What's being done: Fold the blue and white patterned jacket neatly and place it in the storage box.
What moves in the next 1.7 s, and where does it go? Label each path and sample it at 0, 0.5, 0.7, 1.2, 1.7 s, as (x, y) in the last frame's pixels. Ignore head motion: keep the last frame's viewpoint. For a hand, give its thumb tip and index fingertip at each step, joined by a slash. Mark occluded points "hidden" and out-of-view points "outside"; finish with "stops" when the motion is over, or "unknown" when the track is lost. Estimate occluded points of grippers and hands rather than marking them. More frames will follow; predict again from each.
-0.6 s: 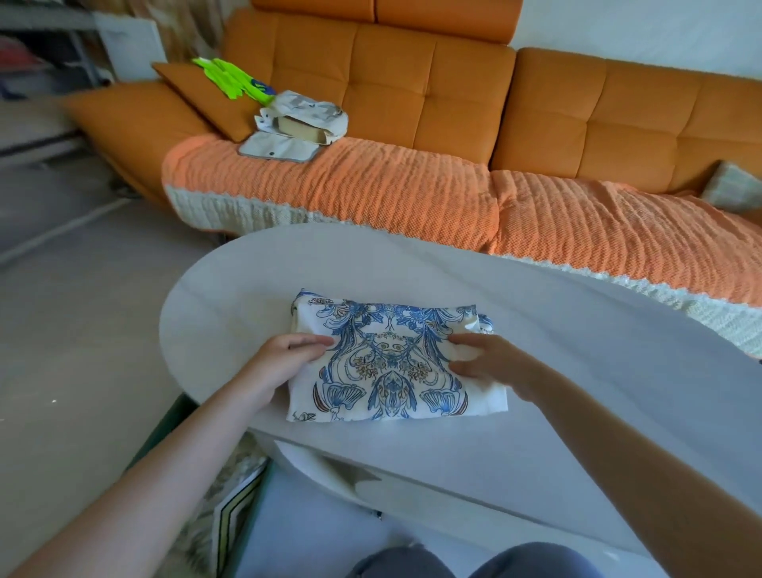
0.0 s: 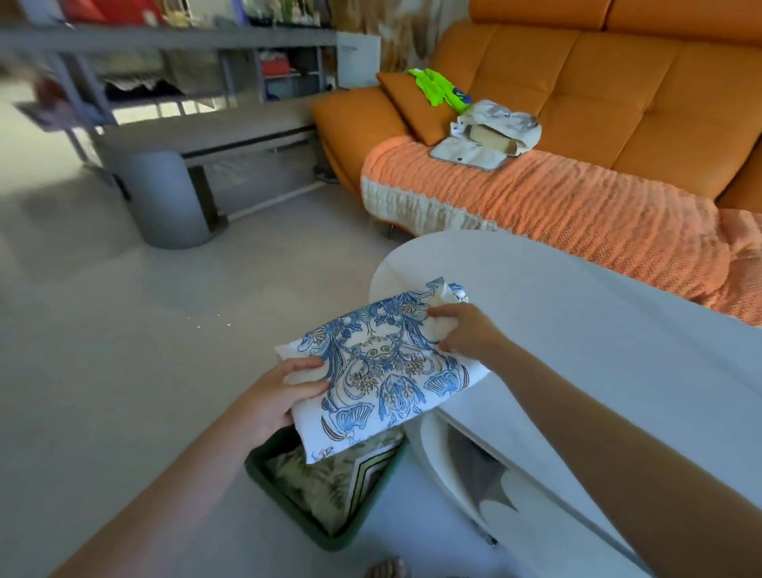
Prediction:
folded blue and white patterned jacket: (380, 365) (290, 410) (314, 431) (334, 443) (338, 452)
left hand: (330, 389)/(329, 364) (268, 449)/(255, 432) (294, 463)/(282, 446) (343, 488)/(320, 461) (346, 499)/(325, 460)
right hand: (447, 343)/(425, 309) (337, 367)/(313, 347) (357, 389)/(338, 372) (353, 450)/(350, 400) (361, 471)/(357, 415)

